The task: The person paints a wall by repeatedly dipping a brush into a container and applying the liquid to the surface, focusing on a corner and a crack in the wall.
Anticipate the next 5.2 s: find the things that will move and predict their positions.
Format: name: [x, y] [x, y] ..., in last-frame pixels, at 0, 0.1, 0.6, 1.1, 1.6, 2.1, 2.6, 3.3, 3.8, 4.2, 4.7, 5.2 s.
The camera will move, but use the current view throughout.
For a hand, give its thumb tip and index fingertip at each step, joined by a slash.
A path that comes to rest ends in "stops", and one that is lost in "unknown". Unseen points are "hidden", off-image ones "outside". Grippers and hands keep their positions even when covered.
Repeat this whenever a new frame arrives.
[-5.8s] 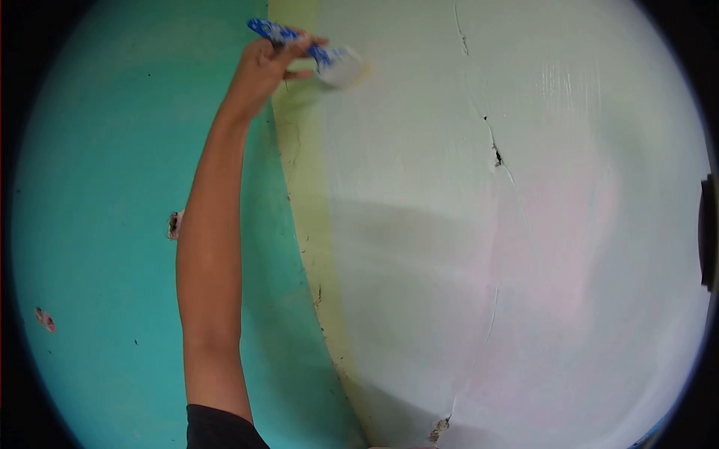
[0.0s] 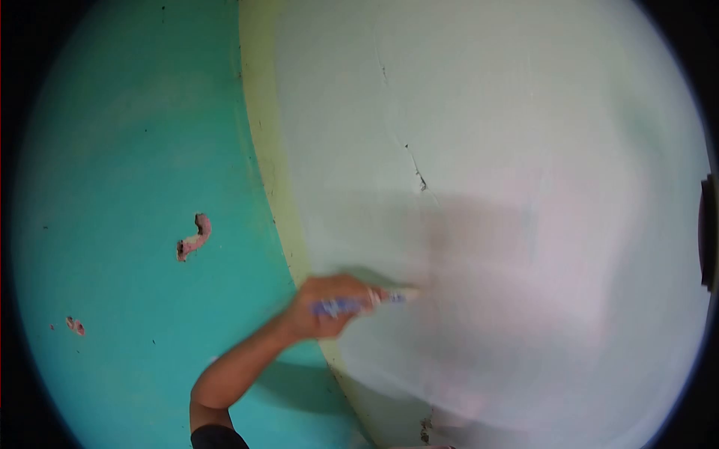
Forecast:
blue-handled paintbrush: hidden [356, 238] [330, 138] [358, 227] [353, 211] [373, 168] [368, 159] [279, 128] [397, 398] [397, 436] stops

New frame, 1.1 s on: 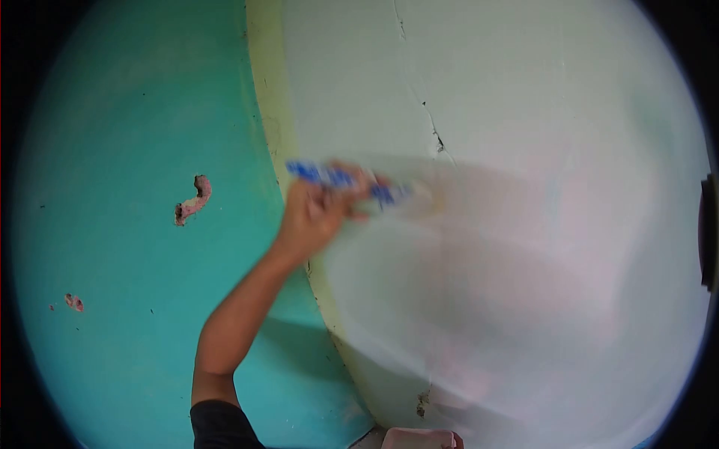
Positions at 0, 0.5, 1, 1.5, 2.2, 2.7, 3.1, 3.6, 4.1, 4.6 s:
blue-handled paintbrush: [368, 187] [364, 170] [390, 123] [384, 113] [285, 79] [398, 373] [395, 411] [398, 407] stops
pink rectangular plastic container: [419, 440] [425, 436] [426, 434] [424, 440] [419, 443] [415, 436] [411, 429] [410, 428] [413, 427] [418, 425]
left hand: [361, 187]/[364, 180] [356, 180]/[362, 166] [381, 119]/[390, 114] [379, 124]/[387, 105] [294, 87]/[295, 74] [397, 379]/[398, 374] [398, 414]/[396, 407] stops
right hand: [443, 445]/[451, 433] [446, 442]/[455, 428] [448, 437]/[456, 425] [447, 440]/[456, 428] [445, 439]/[454, 428] [443, 438]/[451, 427] [437, 431]/[444, 419] [438, 431]/[442, 419] [439, 431]/[443, 420] [444, 429]/[448, 418]

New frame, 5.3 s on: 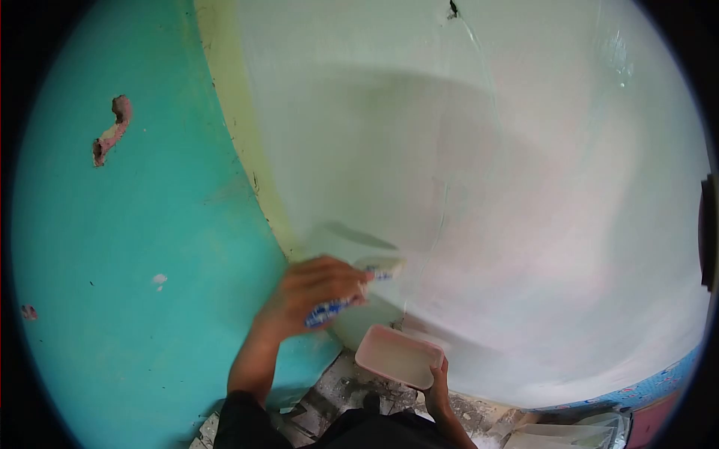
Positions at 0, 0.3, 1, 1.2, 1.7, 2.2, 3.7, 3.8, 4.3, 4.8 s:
blue-handled paintbrush: [357, 288] [375, 138] [373, 187] [380, 294] [388, 239] [397, 197] [412, 231] [359, 85] [370, 227] [357, 245]
pink rectangular plastic container: [399, 358] [401, 361] [405, 371] [407, 372] [404, 373] [405, 376] [405, 372] [402, 374] [406, 373] [408, 373]
left hand: [360, 300]/[363, 290] [371, 152]/[375, 138] [370, 205]/[375, 207] [381, 307]/[382, 312] [384, 248]/[396, 236] [396, 227]/[399, 221] [408, 239]/[415, 229] [363, 97]/[372, 84] [367, 243]/[368, 246] [349, 248]/[357, 246]
right hand: [433, 365]/[436, 350] [434, 370]/[437, 354] [438, 380]/[442, 365] stops

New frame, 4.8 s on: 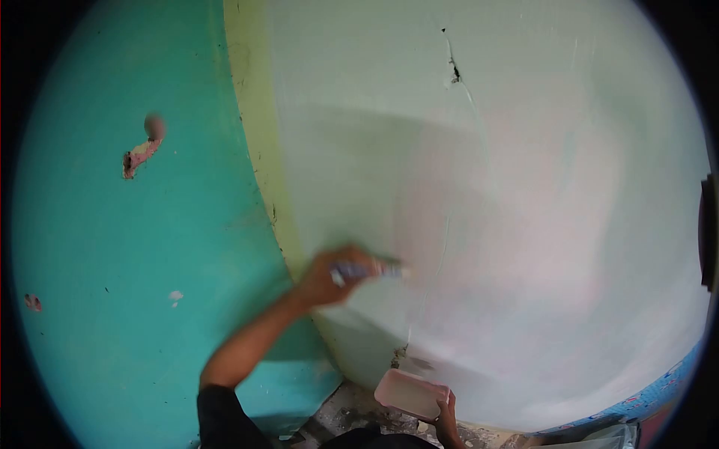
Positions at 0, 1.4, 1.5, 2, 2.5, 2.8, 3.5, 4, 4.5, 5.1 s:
blue-handled paintbrush: [373, 271] [388, 275] [382, 189] [374, 110] [381, 357] [378, 291] [384, 299] [383, 289] [394, 350] [420, 390]
pink rectangular plastic container: [412, 395] [403, 398] [403, 399] [411, 400] [418, 402] [413, 403] [428, 412] [430, 410] [428, 401] [428, 402]
left hand: [365, 274]/[373, 271] [383, 280]/[394, 272] [381, 197]/[390, 189] [361, 131]/[371, 118] [371, 362]/[381, 359] [363, 300]/[381, 290] [373, 315]/[383, 307] [375, 297]/[381, 295] [394, 350]/[394, 349] [422, 390]/[420, 386]
right hand: [439, 400]/[446, 388] [431, 401]/[438, 389] [431, 403]/[438, 390] [438, 403]/[444, 391] [450, 399]/[449, 387] [443, 402]/[444, 387] [458, 407]/[456, 395] [461, 406]/[459, 393] [459, 401]/[459, 386] [455, 403]/[455, 388]

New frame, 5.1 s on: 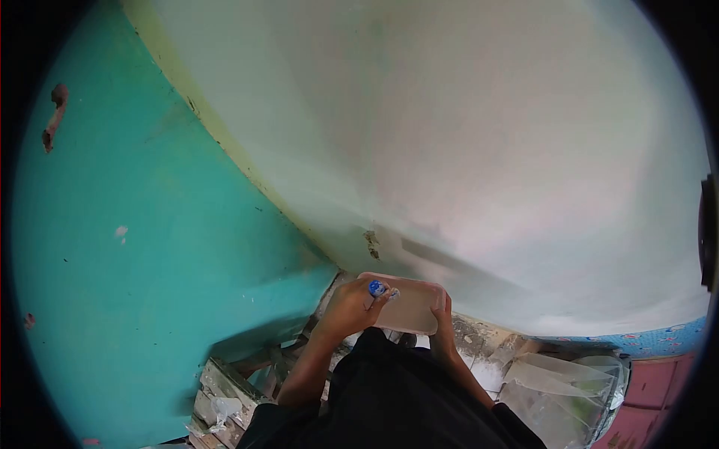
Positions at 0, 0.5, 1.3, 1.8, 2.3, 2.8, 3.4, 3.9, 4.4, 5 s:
blue-handled paintbrush: [384, 292] [361, 287] [309, 219] [335, 258] [281, 183] [345, 251] [335, 231] [347, 260] [318, 231] [331, 239]
pink rectangular plastic container: [403, 304] [409, 301] [409, 303] [416, 307] [406, 307] [421, 316] [427, 322] [420, 326] stops
left hand: [386, 292]/[384, 287] [354, 281]/[356, 280] [288, 241]/[300, 233] [321, 262]/[335, 262] [255, 183]/[287, 194] [332, 260]/[346, 259] [323, 227]/[339, 236] [336, 264]/[348, 265] [303, 244]/[321, 246] [316, 242]/[331, 246]
right hand: [434, 308]/[436, 287] [442, 309]/[445, 289] [444, 312]/[445, 293] [448, 317]/[449, 298] [440, 315]/[443, 297] [455, 322]/[456, 302] [461, 328]/[462, 309] [453, 331]/[454, 310] stops

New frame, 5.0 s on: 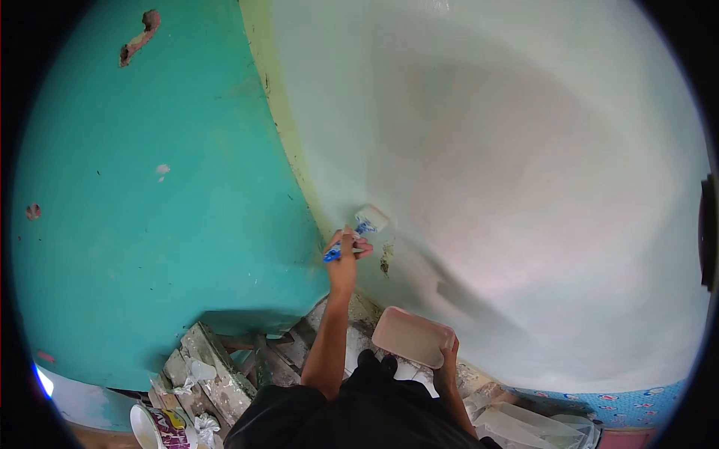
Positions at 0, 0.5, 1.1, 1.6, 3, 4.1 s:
blue-handled paintbrush: [358, 233] [358, 257] [366, 217] [384, 187] [408, 223] [328, 114]
pink rectangular plastic container: [412, 337] [409, 340] [405, 340] [413, 336] [433, 345] [409, 331]
left hand: [345, 232]/[356, 240] [350, 254]/[359, 263] [348, 222]/[361, 221] [366, 189]/[384, 201] [397, 224]/[410, 236] [302, 127]/[326, 131]
right hand: [443, 347]/[448, 331] [439, 349]/[443, 332] [436, 348]/[440, 332] [444, 345]/[448, 329] [462, 356]/[465, 342] [441, 341]/[447, 325]

